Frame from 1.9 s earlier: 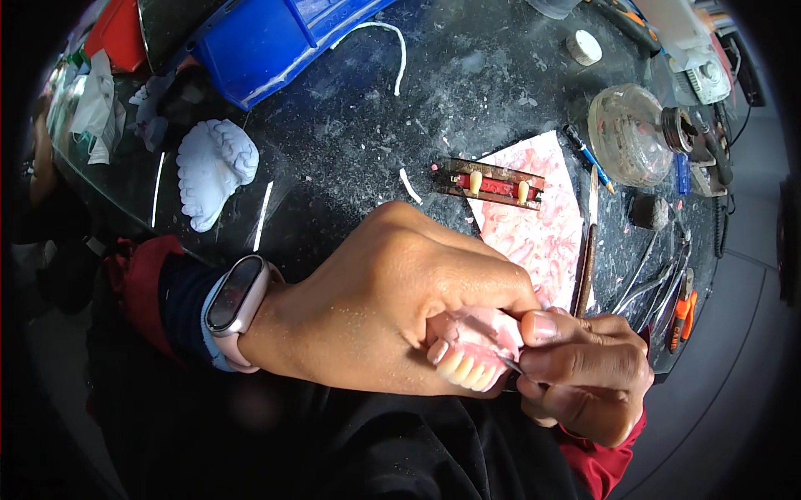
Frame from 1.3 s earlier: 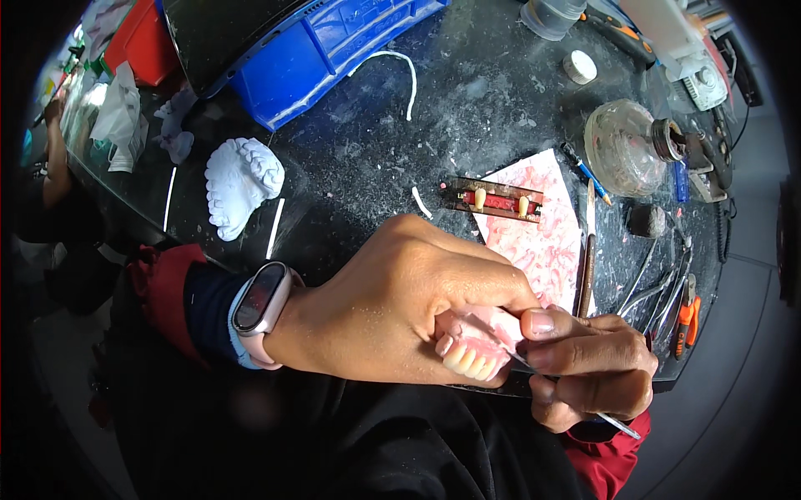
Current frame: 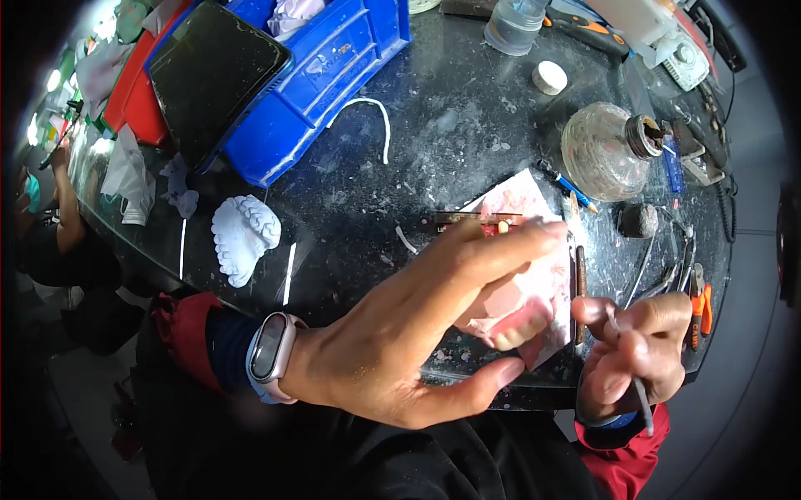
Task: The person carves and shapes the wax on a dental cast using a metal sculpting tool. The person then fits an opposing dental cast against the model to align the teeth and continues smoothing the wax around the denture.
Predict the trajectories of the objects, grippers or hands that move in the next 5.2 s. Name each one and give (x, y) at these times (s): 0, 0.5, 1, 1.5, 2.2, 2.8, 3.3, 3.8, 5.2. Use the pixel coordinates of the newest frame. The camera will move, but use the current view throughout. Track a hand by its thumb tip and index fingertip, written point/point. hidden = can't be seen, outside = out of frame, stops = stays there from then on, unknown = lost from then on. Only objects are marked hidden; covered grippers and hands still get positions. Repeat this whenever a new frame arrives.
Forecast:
pink dental cast with wax denture: (507, 306) (534, 291) (529, 282) (532, 293) (528, 294) (535, 300) (530, 287) (517, 265) (518, 423)
flat metal sculpting tool: (632, 369) (624, 387) (588, 370) (587, 368) (602, 376) (614, 379) (614, 369) (718, 379) (593, 241)
left hand: (503, 365)/(543, 244) (505, 383)/(549, 234) (500, 360)/(545, 255) (492, 371)/(543, 249) (486, 379)/(519, 235) (496, 388)/(526, 244) (499, 372)/(533, 242) (519, 361)/(455, 131) (456, 452)/(490, 398)
right hand: (638, 422)/(652, 299) (574, 389)/(620, 363) (600, 380)/(573, 328) (582, 376)/(582, 354) (587, 367)/(581, 340) (578, 354)/(601, 344) (561, 357)/(605, 366) (682, 398)/(689, 343) (551, 374)/(574, 378)

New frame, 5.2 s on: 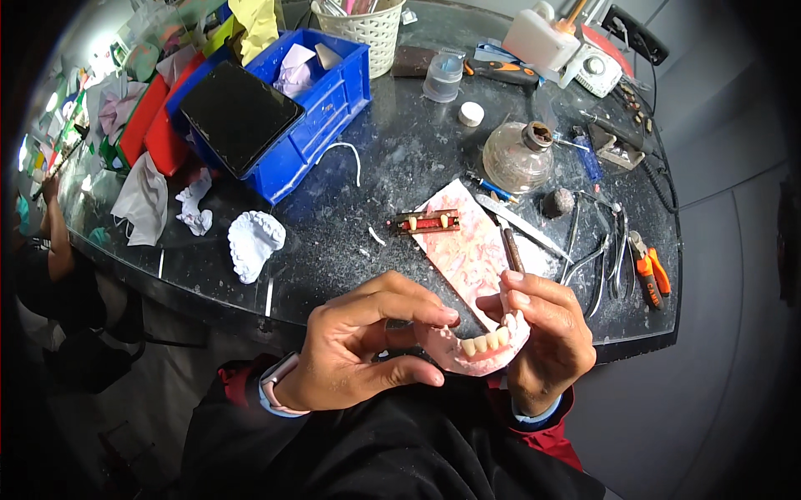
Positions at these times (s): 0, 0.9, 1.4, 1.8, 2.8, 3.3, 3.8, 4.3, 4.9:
pink dental cast with wax denture: (478, 343) (468, 332) (512, 328) (501, 302) (482, 318) (465, 314) (464, 304) (454, 305) (443, 308)
pale blue dental cast: (255, 242) (255, 242) (255, 242) (260, 242) (419, 279) (433, 276) (437, 265) (428, 263) (419, 274)
left hand: (434, 373)/(448, 315) (434, 369)/(434, 323) (372, 320)/(360, 292) (256, 240)/(242, 230) (391, 295)/(419, 236) (402, 278)/(440, 252) (408, 258)/(429, 246) (395, 256)/(429, 249) (441, 342)/(433, 246)
right hand: (500, 313)/(508, 294) (451, 345)/(510, 285) (434, 383)/(536, 270) (433, 348)/(537, 261) (436, 331)/(502, 287) (412, 357)/(489, 269) (457, 309)/(489, 254) (407, 354)/(465, 261) (416, 339)/(465, 265)

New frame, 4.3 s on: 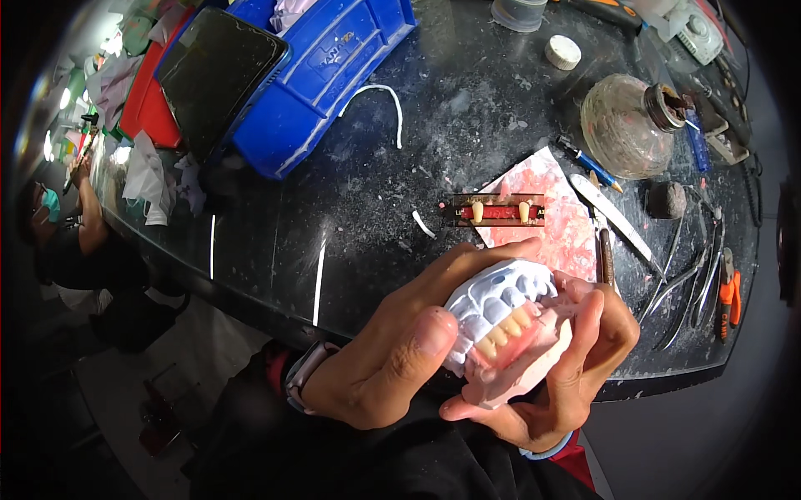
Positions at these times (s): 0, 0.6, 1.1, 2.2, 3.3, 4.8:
pink dental cast with wax denture: (519, 354) (503, 351) (518, 416) (544, 409) (454, 458) (496, 440)
pale blue dental cast: (493, 302) (479, 299) (500, 367) (539, 358) (520, 392) (501, 384)
left hand: (436, 320)/(497, 248) (490, 391)/(505, 258) (485, 422)/(536, 309) (490, 400)/(551, 328) (396, 499)/(521, 350) (469, 425)/(499, 366)
right hand: (444, 401)/(549, 292) (461, 374)/(547, 298) (489, 481)/(658, 263) (489, 462)/(688, 298) (496, 475)/(708, 347) (457, 481)/(558, 368)

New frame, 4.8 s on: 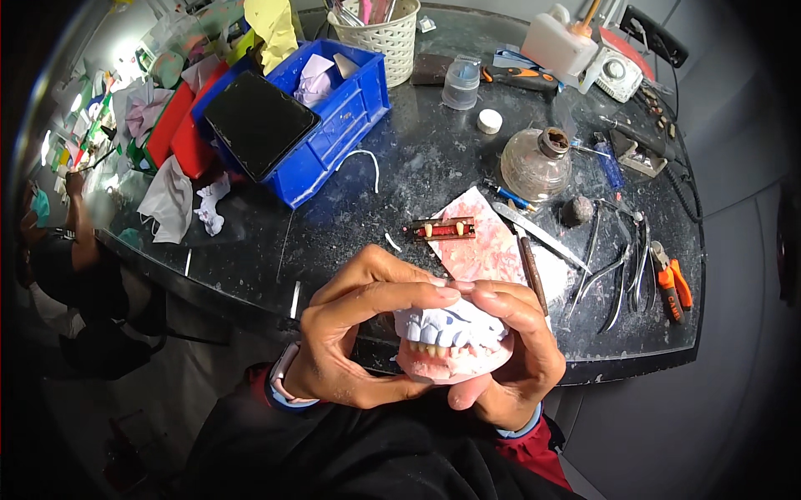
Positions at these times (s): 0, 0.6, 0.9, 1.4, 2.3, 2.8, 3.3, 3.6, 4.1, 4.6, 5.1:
pink dental cast with wax denture: (453, 359) (427, 355) (426, 352) (428, 348) (429, 345) (433, 346) (435, 346) (425, 344) (414, 350) (421, 334) (426, 335)
pale blue dental cast: (451, 325) (420, 306) (421, 298) (425, 296) (424, 300) (436, 303) (439, 303) (430, 303) (404, 307) (414, 291) (424, 291)
left hand: (434, 366)/(442, 292) (427, 388)/(424, 274) (427, 390)/(417, 271) (428, 370)/(414, 265) (435, 358)/(430, 271) (439, 352)/(433, 275) (441, 350)/(433, 275) (444, 354)/(433, 275) (437, 362)/(402, 258) (433, 362)/(418, 261) (432, 366)/(410, 263)
right hand: (431, 407)/(479, 290) (427, 401)/(469, 268) (446, 409)/(463, 265) (436, 385)/(460, 266) (436, 359)/(471, 343) (442, 351)/(546, 318) (454, 350)/(555, 305) (457, 354)/(546, 293) (449, 359)/(537, 271) (466, 366)/(572, 263) (453, 383)/(585, 278)

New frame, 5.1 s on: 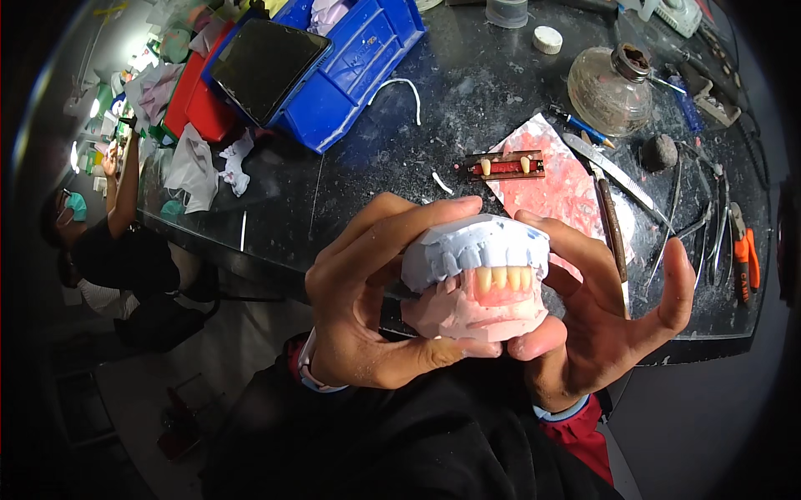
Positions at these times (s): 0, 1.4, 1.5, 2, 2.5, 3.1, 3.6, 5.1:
pink dental cast with wax denture: (478, 307) (489, 313) (481, 280) (482, 293) (498, 296) (556, 311) (488, 298) (449, 304)
pale blue dental cast: (476, 247) (481, 253) (463, 227) (428, 260) (436, 278) (361, 212) (356, 201) (356, 201)
left hand: (485, 344)/(458, 207) (476, 348)/(448, 218) (476, 323)/(429, 208) (381, 251)/(404, 229) (447, 367)/(442, 192) (394, 247)/(348, 196) (433, 338)/(407, 244) (489, 295)/(488, 240)
right hand: (510, 375)/(685, 237) (483, 367)/(633, 199) (463, 326)/(567, 240) (438, 348)/(520, 269) (451, 368)/(528, 273) (661, 350)/(564, 222) (632, 318)/(483, 224) (569, 377)/(500, 257)

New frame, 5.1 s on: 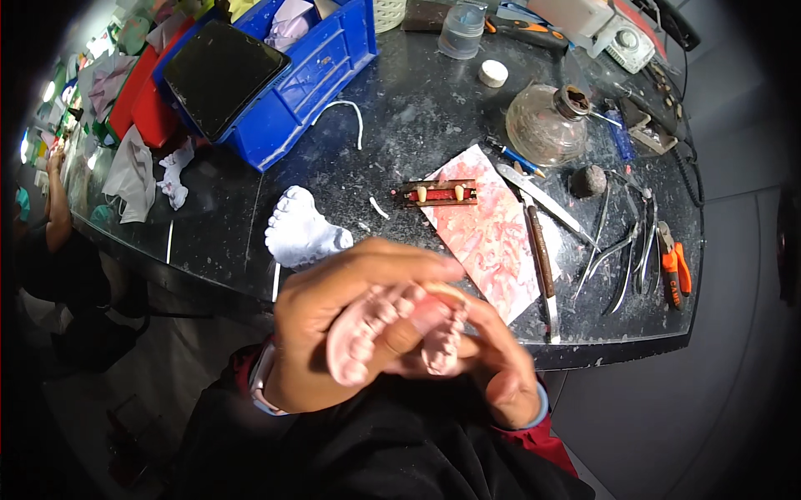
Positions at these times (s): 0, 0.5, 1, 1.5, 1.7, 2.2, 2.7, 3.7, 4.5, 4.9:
pink dental cast with wax denture: (398, 327) (406, 323) (426, 300) (425, 285) (467, 282) (471, 290) (470, 294) (481, 248) (443, 120) (441, 138)
wooden-handled wax knife: (541, 251) (543, 237) (632, 252) (607, 294) (578, 289) (564, 247) (564, 243) (584, 252) (666, 145) (647, 145)
left hand: (437, 319)/(434, 268) (428, 436)/(414, 257) (449, 421)/(440, 248) (441, 348)/(465, 255) (465, 326)/(497, 253) (462, 326)/(494, 262) (454, 324)/(493, 260) (483, 309)/(513, 236) (470, 190)/(456, 97) (471, 237)/(451, 88)
right hand: (517, 386)/(440, 281) (570, 285)/(550, 263) (640, 262)/(667, 249) (574, 298)/(607, 281) (558, 273)/(563, 253) (553, 262)/(546, 229) (564, 267)/(554, 233) (559, 256)/(551, 225) (664, 145)/(654, 124) (660, 151)/(637, 128)

